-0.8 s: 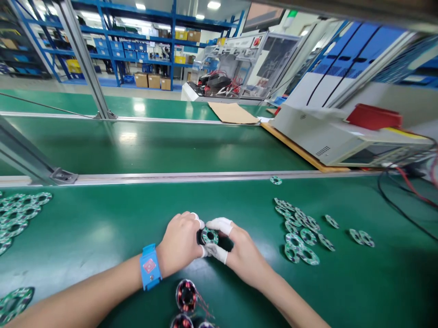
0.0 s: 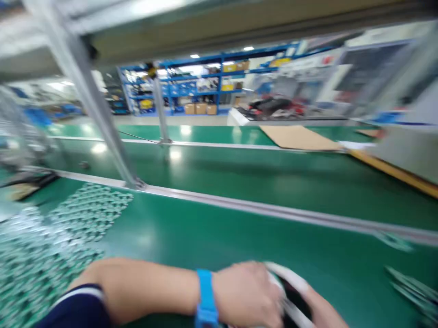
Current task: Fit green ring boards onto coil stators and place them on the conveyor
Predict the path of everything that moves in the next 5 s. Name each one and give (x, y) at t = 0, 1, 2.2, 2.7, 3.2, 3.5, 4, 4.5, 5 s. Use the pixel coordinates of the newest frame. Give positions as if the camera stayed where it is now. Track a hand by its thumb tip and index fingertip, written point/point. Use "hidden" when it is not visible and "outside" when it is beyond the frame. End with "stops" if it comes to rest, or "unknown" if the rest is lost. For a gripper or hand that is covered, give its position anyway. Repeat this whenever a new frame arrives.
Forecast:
coil stator: hidden (255, 261) (263, 289) (262, 295) (262, 295) (262, 295) (257, 289) (229, 290) (228, 292)
green ring board: (393, 241) (393, 241) (393, 241) outside (375, 244) (317, 268) outside (241, 301) (232, 292)
left hand: (272, 315)/(262, 323) (245, 270)/(276, 260) (246, 290)/(277, 300) (251, 246)/(260, 253) (273, 244)/(275, 249) (288, 264)/(278, 274) (265, 310)/(258, 283) (240, 318)/(227, 291) (242, 309)/(223, 290)

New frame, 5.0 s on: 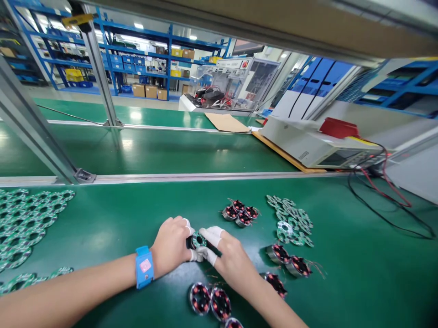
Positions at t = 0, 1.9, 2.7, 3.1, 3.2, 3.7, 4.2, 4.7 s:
coil stator: (194, 243) (94, 147) stops
green ring board: (198, 241) (94, 142) stops
small bunch of coil stators: (240, 213) (230, 212) (199, 261) (189, 255) (189, 255) (189, 255) (189, 255) hidden
large bunch of coil stators: hidden (335, 289) (335, 289) (335, 289) (335, 289) (327, 284) (274, 267) (184, 250)
coil stator: hidden hidden (416, 263) (416, 263) (416, 263) (278, 221) (216, 203) (187, 201)
left hand: (204, 250)/(189, 244) (257, 195)/(249, 199) (241, 262)/(239, 270) (263, 227)/(266, 231) (278, 237)/(302, 244) (271, 242)/(283, 241) (195, 206)/(201, 203) (175, 210)/(186, 206)
right hand: (203, 249)/(195, 231) outside (315, 307)/(306, 285) outside outside (364, 265)/(340, 237) (284, 227)/(264, 212) (241, 210)/(230, 199)

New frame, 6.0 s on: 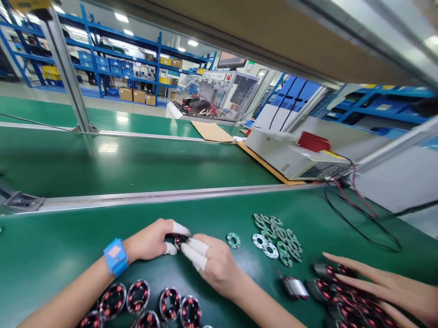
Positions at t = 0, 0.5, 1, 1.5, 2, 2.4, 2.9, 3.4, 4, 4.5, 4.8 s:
green ring board: (233, 241) (233, 241) (210, 230) (200, 228) (186, 238) (186, 238) (210, 214) (227, 265) (217, 253) (250, 238) (241, 236)
coil stator: (294, 288) (294, 288) (294, 288) (294, 288) (294, 288) (294, 288) (294, 288) (294, 288) (225, 269) (222, 287) (222, 287)
left hand: (175, 252)/(192, 241) (180, 251)/(193, 238) (186, 223)/(189, 224) (189, 256)/(182, 234) (187, 252)/(178, 244) (188, 250)/(179, 244) (186, 252)/(181, 242) (186, 252)/(183, 239) (187, 252)/(183, 236) stops
right hand: (190, 255)/(181, 254) (193, 276)/(185, 272) (212, 231)/(207, 221) (195, 234)/(194, 224) (190, 244)/(183, 230) (189, 243)/(183, 228) (212, 216)/(206, 207) (239, 276)/(226, 262) (212, 264)/(220, 247) (254, 231)/(246, 233) (247, 233)/(237, 234)

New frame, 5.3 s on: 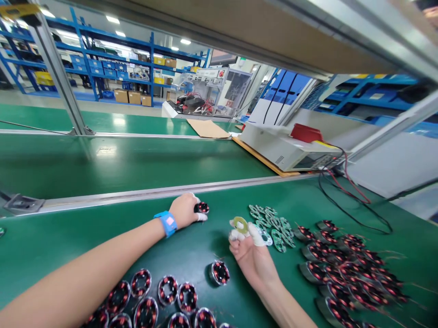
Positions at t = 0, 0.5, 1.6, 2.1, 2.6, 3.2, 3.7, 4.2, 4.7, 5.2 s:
coil stator: (202, 209) (216, 198) stops
green ring board: (240, 225) (246, 227) (215, 215) (205, 216) (188, 222) (191, 226) (204, 226) (205, 230) (147, 168) (129, 169)
coil stator: (219, 272) (219, 272) (190, 231) (189, 232) (184, 230) (185, 231) (200, 231) (197, 234) (147, 171) (129, 173)
coil stator: hidden hidden (188, 293) (188, 293) (188, 293) (188, 293) (188, 293) (188, 293) (188, 293) (192, 237)
left hand: (206, 219)/(199, 210) (198, 213)/(202, 202) (186, 232)/(190, 220) (192, 248)/(189, 228) (194, 240)/(185, 232) (190, 241)/(184, 232) (185, 237)/(186, 245) (190, 241)/(194, 235) (149, 168)/(146, 168) (183, 252)/(201, 218)
right hand: (247, 220)/(235, 222) (245, 216)/(235, 216) (223, 213)/(214, 213) (210, 221)/(203, 219) (193, 235)/(189, 222) (190, 236)/(186, 221) (193, 240)/(185, 222) (214, 235)/(203, 233) (197, 284)/(181, 276) (200, 245)/(188, 223)

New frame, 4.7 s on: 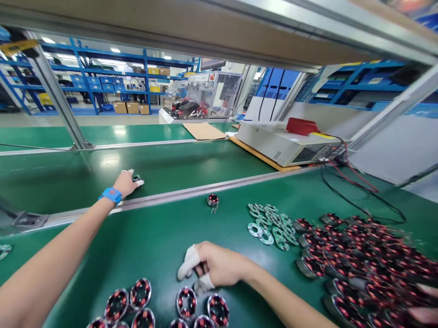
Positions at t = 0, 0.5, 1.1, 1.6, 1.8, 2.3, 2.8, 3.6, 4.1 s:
green ring board: (136, 178) (117, 181) stops
coil stator: (137, 180) (118, 184) stops
coil stator: (186, 302) (188, 241) (189, 240) (187, 240) (187, 241) (187, 241) (187, 239) (184, 241) (195, 239)
green ring board: hidden hidden hidden (253, 206) (237, 200) (185, 210) (196, 225) (187, 237) (193, 235)
left hand: (144, 176)/(142, 176) (181, 257)/(198, 222) (185, 251)/(193, 247) (184, 256)/(194, 238) (177, 239)/(191, 221) (182, 215)/(184, 222) (192, 253)/(185, 238) (186, 247)/(182, 243) (180, 245)/(187, 251)
right hand: (195, 289)/(179, 281) (198, 249)/(184, 227) (188, 276)/(184, 275) (257, 211)/(250, 207) (235, 204)/(233, 198) (188, 219)/(187, 207) (199, 234)/(198, 223) (193, 247)/(184, 235) (192, 250)/(184, 231)

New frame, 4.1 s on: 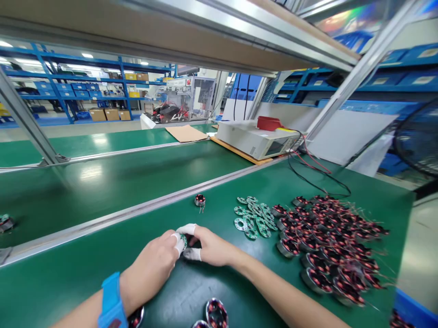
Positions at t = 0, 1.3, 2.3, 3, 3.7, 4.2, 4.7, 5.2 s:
coil stator: (185, 243) (30, 215) stops
green ring board: (183, 240) (27, 211) (27, 211) (27, 211) (27, 211) (27, 211) (27, 211) hidden
coil stator: (216, 313) (178, 240) (177, 242) (176, 243) (179, 241) (176, 243) (178, 245) (182, 244)
green ring board: hidden hidden hidden (182, 230) (186, 228) (180, 239) stops
left hand: (171, 252)/(179, 257) (174, 252)/(180, 221) (172, 254)/(183, 240) (177, 228)/(175, 239) (183, 253)/(174, 243) (184, 247)/(173, 246) (177, 250)/(175, 239) (173, 253)/(175, 265)
right hand: (184, 255)/(174, 237) (181, 251)/(182, 230) (239, 199)/(241, 197) (193, 233)/(172, 221) (184, 236)/(181, 226) (183, 245)/(177, 232) (177, 249)/(173, 231) (184, 249)/(173, 235)

